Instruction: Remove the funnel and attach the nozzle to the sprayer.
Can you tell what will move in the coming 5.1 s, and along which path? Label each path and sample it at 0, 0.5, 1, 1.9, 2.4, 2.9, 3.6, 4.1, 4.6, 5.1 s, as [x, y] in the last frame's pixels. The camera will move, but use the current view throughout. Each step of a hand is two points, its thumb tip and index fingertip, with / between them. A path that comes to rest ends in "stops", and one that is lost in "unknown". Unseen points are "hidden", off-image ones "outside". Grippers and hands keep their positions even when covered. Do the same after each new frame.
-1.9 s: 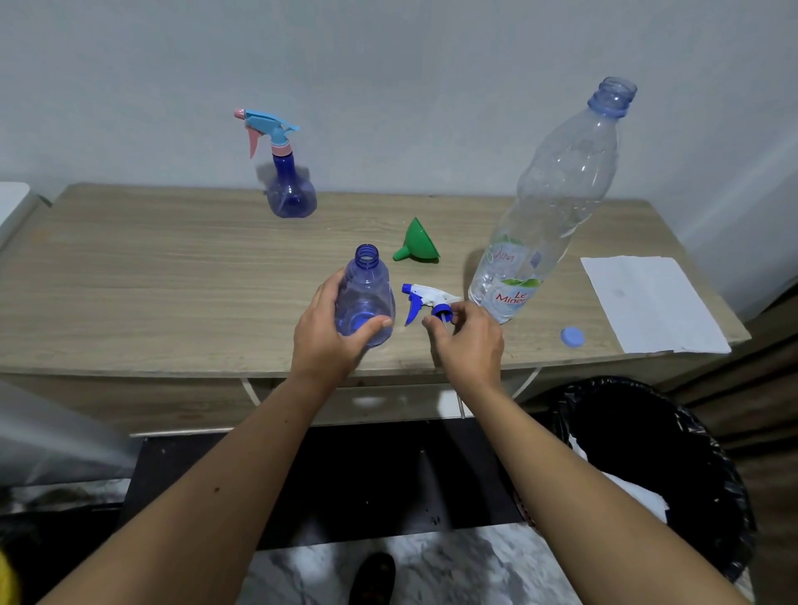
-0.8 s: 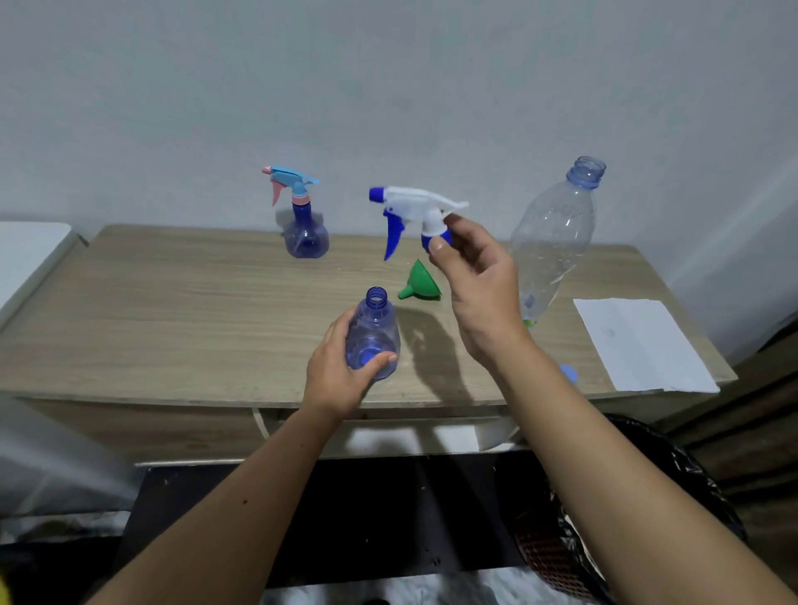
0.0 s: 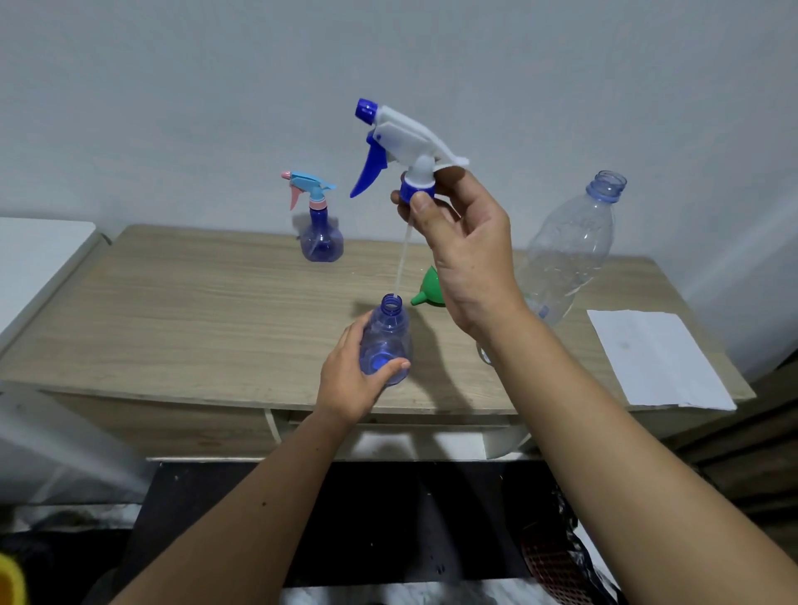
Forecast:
white and blue spray nozzle: [405, 143] [391, 247] [387, 275] [399, 275] [401, 278] stops
left hand: [407, 362]/[377, 312] [408, 359]/[378, 311] [406, 358]/[375, 314] [408, 358]/[377, 314] [407, 361]/[377, 317] [407, 360]/[377, 318] [408, 361]/[378, 319] [408, 362]/[378, 314] [312, 359]/[288, 326] [279, 357]/[248, 325]
right hand: [419, 205]/[418, 179] [402, 289]/[404, 268] [394, 318]/[398, 297] [395, 314]/[401, 294] [379, 320]/[406, 301] [384, 316]/[406, 297] [384, 319]/[395, 301] [387, 318]/[394, 295] [392, 308]/[413, 291] [375, 303]/[413, 267]

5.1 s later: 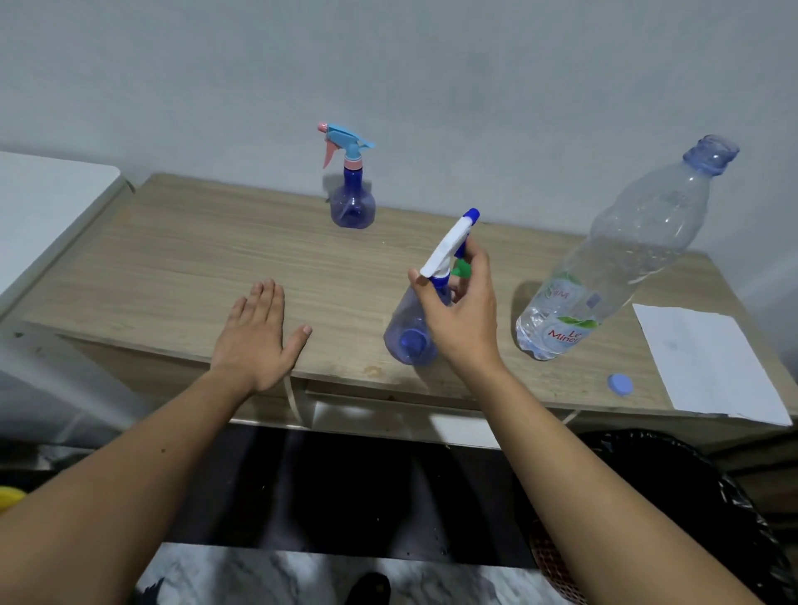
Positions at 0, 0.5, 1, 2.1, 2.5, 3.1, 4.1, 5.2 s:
tall translucent blue spray bottle: [415, 324] [403, 379] [386, 404] [396, 404] [402, 373] [403, 309] [405, 216] [426, 201]
white and blue spray nozzle: [449, 247] [379, 261] [353, 293] [368, 292] [393, 263] [420, 228] [421, 142] [436, 126]
left hand: [303, 323]/[272, 287] [304, 324]/[274, 285] [304, 324]/[273, 285] [305, 323]/[275, 285] [304, 324]/[274, 287] [304, 323]/[273, 286] [426, 243]/[388, 217] [444, 222]/[407, 202]
right hand: [414, 274]/[458, 238] [367, 285]/[373, 275] [343, 304]/[349, 329] [355, 309]/[362, 324] [371, 289]/[384, 277] [397, 266]/[419, 222] [419, 179]/[426, 169] [439, 158]/[445, 151]

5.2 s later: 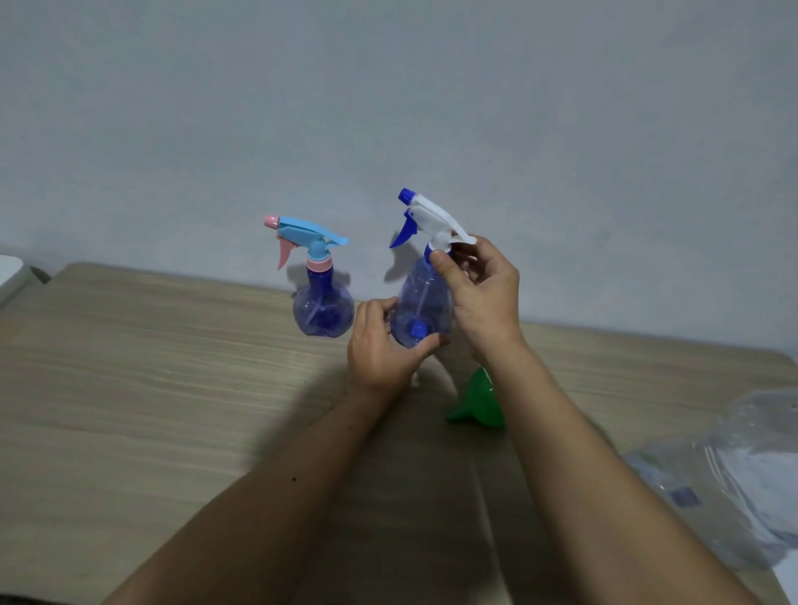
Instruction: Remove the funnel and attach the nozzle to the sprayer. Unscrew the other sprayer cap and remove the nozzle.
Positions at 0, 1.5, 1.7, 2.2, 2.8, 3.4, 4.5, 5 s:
round purple spray bottle: [323, 308] [316, 308] [317, 307] [337, 363] [425, 546] [434, 542] stops
light blue and pink spray nozzle: [307, 236] [308, 236] [312, 235] [330, 284] [449, 482] [463, 510] [473, 526] [481, 516]
left hand: [445, 334]/[396, 303] [340, 330]/[286, 274] [339, 329]/[307, 283] [359, 390]/[328, 333] outside/[416, 504] [458, 601]/[420, 518] outside/[420, 518] outside/[419, 511]
right hand: [436, 258]/[445, 246] [314, 284]/[340, 252] [311, 275]/[328, 252] [336, 329]/[352, 305] [439, 539]/[462, 491] [456, 538]/[471, 504] [446, 544]/[486, 508] [454, 547]/[470, 497]

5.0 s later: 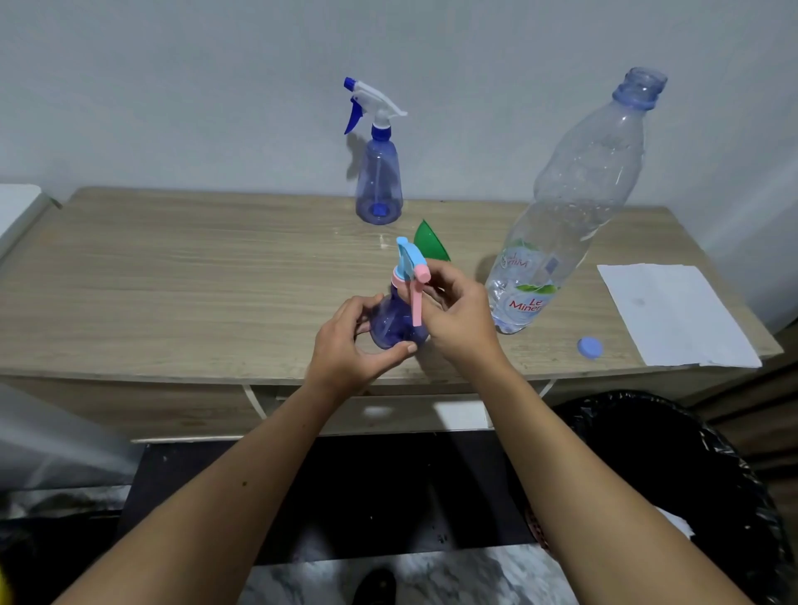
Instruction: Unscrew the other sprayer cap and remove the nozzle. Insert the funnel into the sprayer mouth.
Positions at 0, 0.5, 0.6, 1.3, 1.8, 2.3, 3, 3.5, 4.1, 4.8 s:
light blue and pink spray nozzle: [411, 262] [423, 249] [424, 241] [490, 198] [447, 294] [438, 300] stops
green plastic funnel: [430, 243] [430, 243] [430, 243] [430, 243] [430, 243] [430, 243] [430, 243] [422, 245] [417, 223] [400, 243]
left hand: [413, 346]/[383, 302] [413, 346]/[381, 302] [414, 347]/[382, 302] [415, 348]/[385, 301] [405, 348]/[375, 303] [398, 342]/[369, 294] [399, 340]/[368, 291] [398, 337]/[370, 288] [399, 340]/[370, 297] [400, 342]/[373, 299]
right hand: [398, 289]/[408, 266] [405, 279]/[417, 262] [408, 272]/[424, 254] [483, 233]/[511, 215] [443, 312]/[458, 312] [436, 310]/[457, 306] [428, 256]/[443, 245] [439, 250]/[441, 243] [443, 235]/[440, 224] [415, 265]/[413, 258]

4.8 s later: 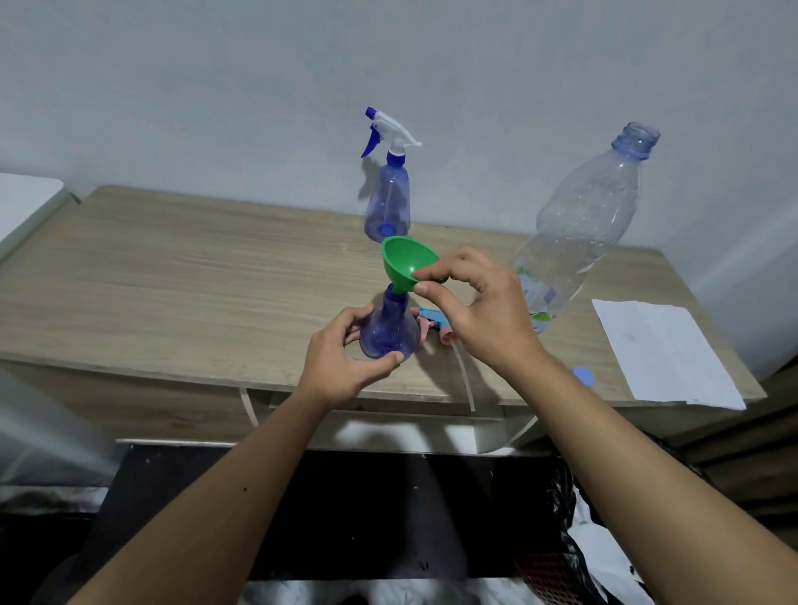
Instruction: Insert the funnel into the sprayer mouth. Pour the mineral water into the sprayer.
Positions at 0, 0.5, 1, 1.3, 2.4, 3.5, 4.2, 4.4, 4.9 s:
large clear mineral water bottle: [577, 231] [577, 231] [577, 231] [577, 231] [528, 230] [533, 268] [542, 259] [546, 254] [557, 257]
right hand: [422, 284]/[420, 277] [404, 292]/[404, 286] [450, 278]/[455, 272] [531, 278]/[546, 287] [510, 295]/[554, 238] [537, 305]/[537, 241] [562, 290]/[547, 224] [568, 285]/[551, 219] [588, 284]/[560, 221]

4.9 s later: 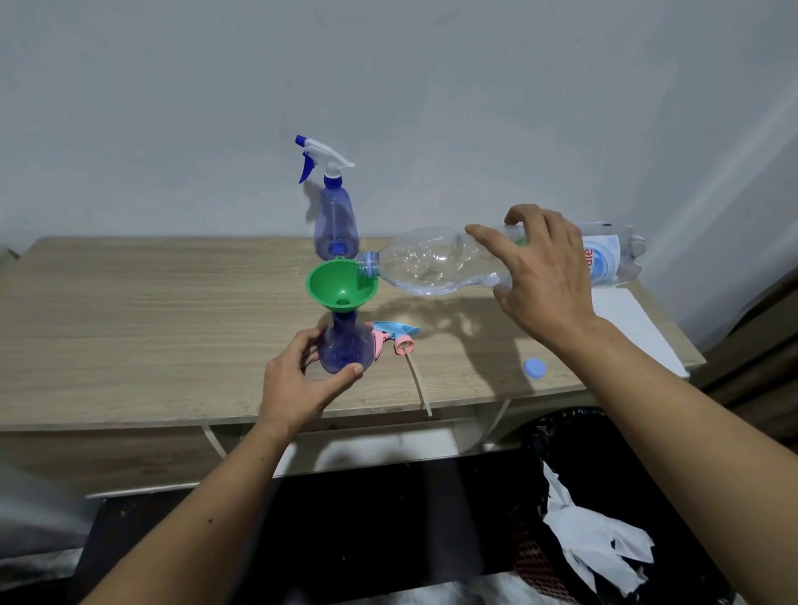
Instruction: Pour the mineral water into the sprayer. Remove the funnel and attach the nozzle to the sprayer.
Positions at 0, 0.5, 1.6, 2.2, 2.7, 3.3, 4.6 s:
green plastic funnel: [342, 284] [342, 284] [342, 284] [342, 284] [342, 284] [342, 284] [364, 259]
large clear mineral water bottle: [486, 259] [488, 261] [474, 254] [476, 225] [488, 229] stops
right hand: [519, 282]/[483, 226] [523, 283]/[486, 227] [493, 290]/[484, 227] [453, 273]/[488, 216] [452, 269]/[501, 238] [462, 276]/[533, 242] [389, 265]/[385, 256]

